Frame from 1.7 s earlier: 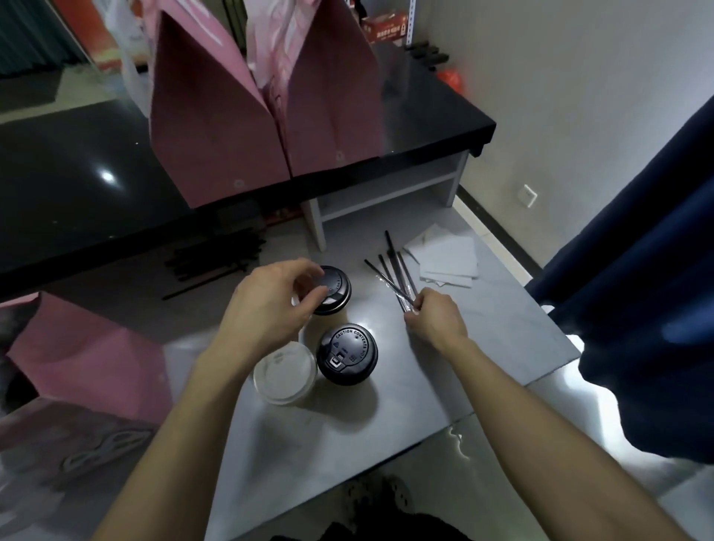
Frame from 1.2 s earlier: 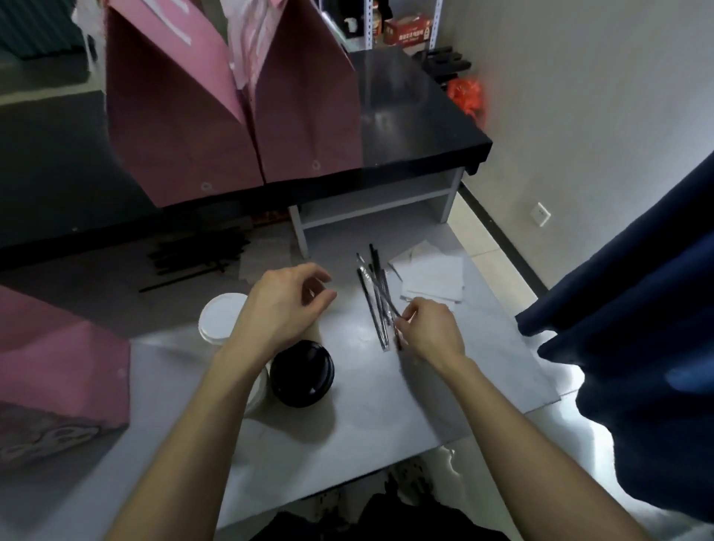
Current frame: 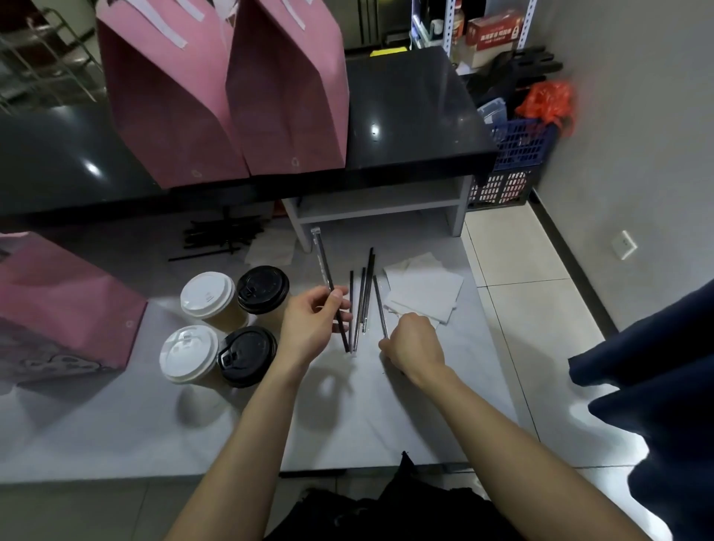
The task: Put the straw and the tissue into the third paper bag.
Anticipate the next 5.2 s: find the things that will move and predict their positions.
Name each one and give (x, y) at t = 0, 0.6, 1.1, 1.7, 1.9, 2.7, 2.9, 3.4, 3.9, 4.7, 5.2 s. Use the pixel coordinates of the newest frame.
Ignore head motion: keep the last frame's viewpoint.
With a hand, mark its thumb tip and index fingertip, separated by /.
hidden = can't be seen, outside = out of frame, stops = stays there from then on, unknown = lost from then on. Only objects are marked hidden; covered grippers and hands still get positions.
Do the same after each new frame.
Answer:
pink cat-print bag with white handles: (61, 312) (61, 312) (61, 312) (61, 312) (61, 312) (61, 312) (61, 312) (61, 312) (61, 312) (61, 312) (9, 352)
wrapped black straws: (331, 290) (353, 287) (338, 276) (353, 249) (331, 246) (332, 246) (354, 248) (338, 225) (357, 223) outside outside
white paper tissues: (424, 287) (424, 287) (417, 286) (387, 280) (361, 272) (363, 278) (391, 280) (389, 268) (332, 221) outside outside
left hand: (335, 292)/(347, 294) (351, 288)/(366, 296) (353, 282)/(351, 290) (371, 270)/(366, 272) (349, 268)/(341, 273) (352, 272)/(348, 269) (372, 279)/(370, 273) (339, 240)/(339, 246) (336, 255)/(316, 257) outside outside
right hand: (397, 346)/(405, 350) (369, 325)/(368, 330) (423, 300)/(424, 295) (430, 270)/(428, 272) (420, 318)/(420, 310) (441, 276)/(441, 278) (445, 249)/(444, 255) (408, 261)/(407, 260) (339, 230)/(342, 232) outside outside

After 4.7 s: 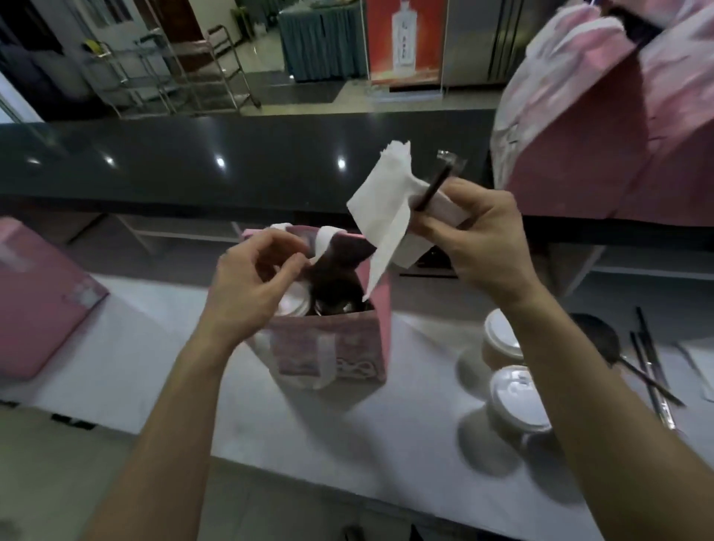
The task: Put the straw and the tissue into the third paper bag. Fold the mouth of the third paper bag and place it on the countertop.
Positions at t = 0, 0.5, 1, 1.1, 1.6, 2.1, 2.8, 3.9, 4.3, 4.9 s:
pink cat-print bag with white handles: (329, 323) (306, 342) (286, 331) (286, 320) (300, 315) (287, 301) (294, 305) (287, 304) (291, 307) (285, 307)
wrapped black straws: (431, 192) (318, 295) hidden hidden hidden hidden hidden hidden hidden hidden
white paper tissues: (393, 210) (296, 298) hidden hidden hidden hidden hidden hidden hidden hidden
left hand: (305, 258)/(306, 250) (274, 338)/(265, 256) (267, 320)/(267, 256) (252, 319)/(246, 240) (252, 315)/(257, 261) (242, 293)/(267, 266) (263, 277)/(255, 242) (268, 276)/(274, 213) (262, 269)/(259, 242) (267, 264)/(257, 254)
right hand: (403, 217)/(409, 206) (307, 295)/(312, 281) (293, 293)/(299, 282) (311, 276)/(332, 263) (359, 321)/(373, 281) (341, 301)/(367, 251) (358, 296)/(362, 257) (355, 289)/(350, 254) (370, 293)/(357, 264) (341, 276)/(360, 265)

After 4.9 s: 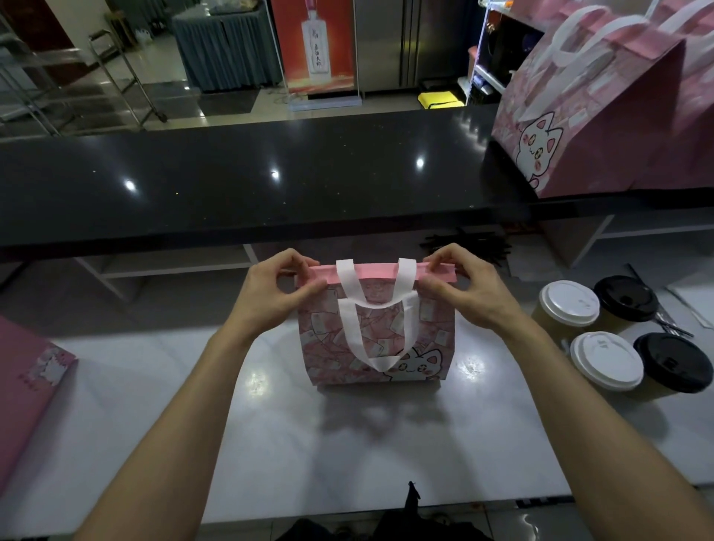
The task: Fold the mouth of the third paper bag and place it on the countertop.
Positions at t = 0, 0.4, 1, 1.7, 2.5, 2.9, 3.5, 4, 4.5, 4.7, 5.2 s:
pink cat-print bag with white handles: (377, 323) (378, 329) (377, 328) (375, 335) (372, 334) (357, 329) (348, 347) (350, 345) (360, 331) (392, 267) (466, 133)
left hand: (326, 282)/(307, 274) (320, 286)/(321, 282) (349, 252)/(347, 249) (341, 292)/(341, 259) (306, 286)/(315, 278) (291, 265)/(307, 258) (288, 300)/(287, 285) (347, 459)/(296, 356) (340, 425)/(300, 330) (368, 371)/(305, 265) (472, 225)/(424, 138)
right hand: (421, 280)/(432, 266) (430, 280)/(429, 277) (391, 256)/(396, 250) (411, 284)/(414, 239) (426, 294)/(428, 291) (414, 301)/(410, 291) (366, 362)/(394, 344) (375, 438)/(407, 337) (377, 434)/(410, 327) (404, 378)/(454, 264) (491, 208)/(523, 118)

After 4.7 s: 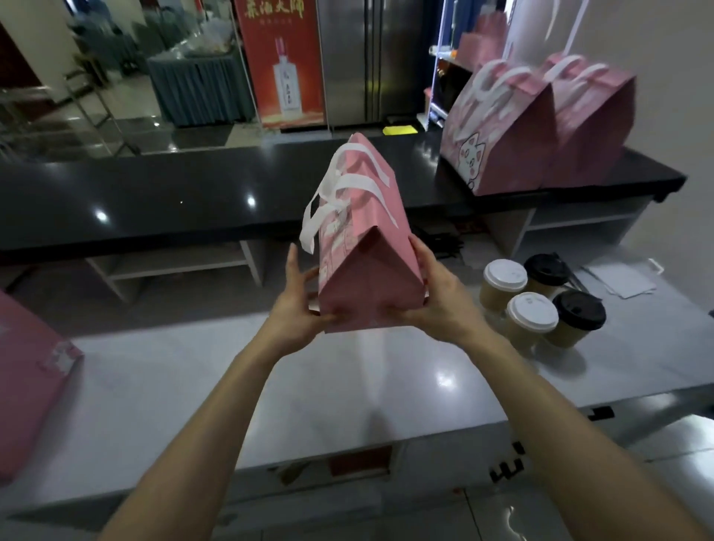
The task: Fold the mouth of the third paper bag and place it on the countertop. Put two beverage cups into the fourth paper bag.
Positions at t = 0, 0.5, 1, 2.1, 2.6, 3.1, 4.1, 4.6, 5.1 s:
pink cat-print bag with white handles: (366, 240) (421, 142) (428, 143) (435, 140) stops
pink cat-print bag with white handles: (29, 377) (29, 377) (29, 377) (29, 377) (29, 377) outside (177, 326) (264, 333) (271, 345)
left hand: (352, 316)/(300, 241) (423, 210)/(384, 149) (423, 198)/(395, 147) (353, 270)/(344, 248) (142, 370)/(135, 350) outside (52, 372)/(27, 352) (215, 339)/(221, 315) (210, 370)/(218, 332)
right hand: (380, 316)/(410, 232) (435, 197)/(454, 135) (456, 268)/(452, 243) (414, 289)/(409, 268) (221, 342)/(218, 318) (0, 319)/(8, 280) (201, 318)/(205, 320) (262, 402)/(260, 384) (332, 346)/(301, 339)

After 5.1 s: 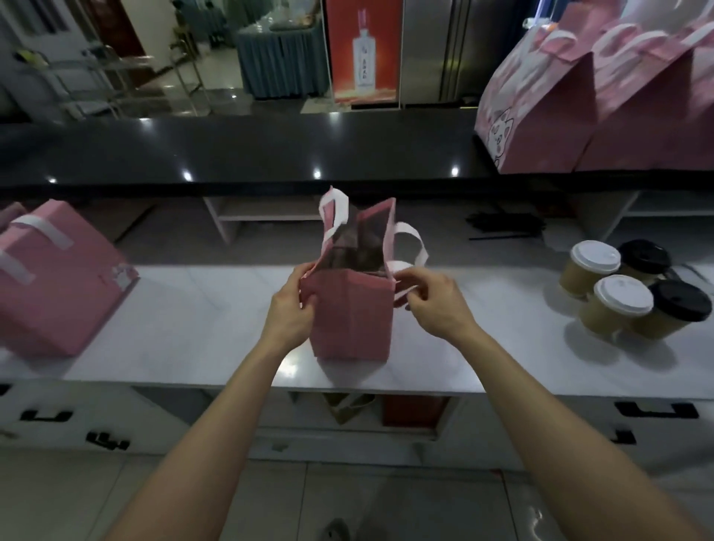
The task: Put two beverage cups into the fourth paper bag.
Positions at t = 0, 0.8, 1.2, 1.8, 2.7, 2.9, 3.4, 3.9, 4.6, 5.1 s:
pink cat-print bag with white handles: (354, 290) (418, 269) (487, 260) (531, 260) (535, 253) (536, 253) (527, 253) (528, 255) stops
paper cup with white lid: (588, 267) (588, 267) (582, 262) (574, 254) (521, 242) (491, 258) (472, 266) (481, 265) stops
paper cup with white lid: (615, 305) (615, 305) (615, 305) (615, 305) (615, 305) (615, 305) (615, 305) (615, 305) (648, 183) (533, 236)
left hand: (309, 298)/(319, 266) (357, 225)/(351, 220) (452, 219)/(438, 209) (480, 221)/(462, 205) (509, 269)/(482, 198) (510, 267)/(480, 195) (514, 256)/(479, 196) (566, 216)/(556, 207) (523, 224)/(527, 216) (497, 248)/(483, 204)
right hand: (418, 292)/(391, 281) (478, 230)/(491, 254) (553, 223)/(568, 253) (578, 262)/(578, 239) (522, 248)/(504, 217) (500, 271)/(481, 236) (490, 281)/(450, 247) (647, 206)/(620, 207) (646, 175)/(649, 152) (536, 252)/(512, 216)

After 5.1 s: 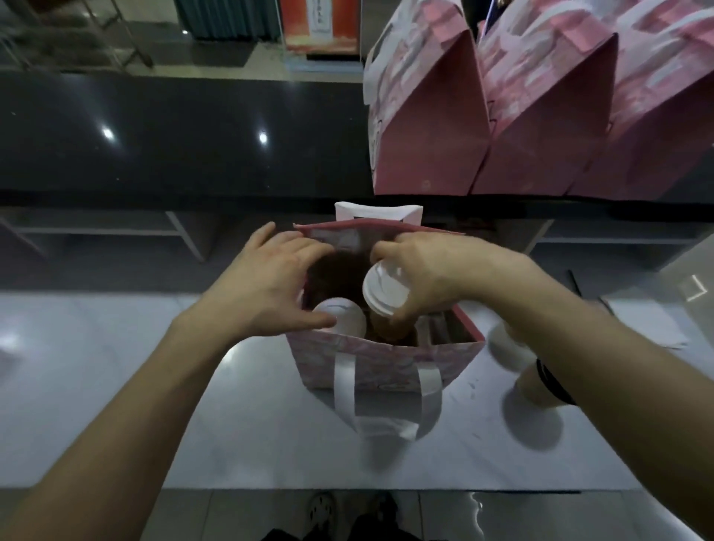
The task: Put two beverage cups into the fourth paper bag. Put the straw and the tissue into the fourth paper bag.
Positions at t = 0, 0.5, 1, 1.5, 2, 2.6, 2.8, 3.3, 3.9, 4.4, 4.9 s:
pink cat-print bag with white handles: (385, 323) (381, 315) (370, 322) stops
paper cup with white lid: (390, 299) (391, 326) (397, 327) (397, 327) (397, 327) hidden hidden hidden hidden hidden hidden
wrapped black straws: (588, 331) (588, 331) (588, 331) (588, 331) (559, 313) (621, 307) (607, 303) (621, 292) (602, 250) (610, 287) (620, 267)
left hand: (339, 317)/(335, 245) (345, 339)/(334, 241) (355, 292)/(351, 265) (531, 287)/(523, 259) (603, 298)/(583, 287) (605, 288)/(606, 295) (605, 295)/(608, 300) (619, 290)/(612, 271) (590, 260)/(590, 267) (608, 287)/(609, 291) (623, 277)/(606, 289)
right hand: (390, 324)/(374, 263) (403, 344)/(384, 289) (384, 310)/(387, 274) (613, 296)/(610, 293) (589, 333)/(585, 337) (602, 318)/(598, 332) (614, 316)/(608, 314) (631, 298)/(624, 297) (600, 330)/(609, 330) (610, 295)/(615, 301) (621, 327)/(617, 325)

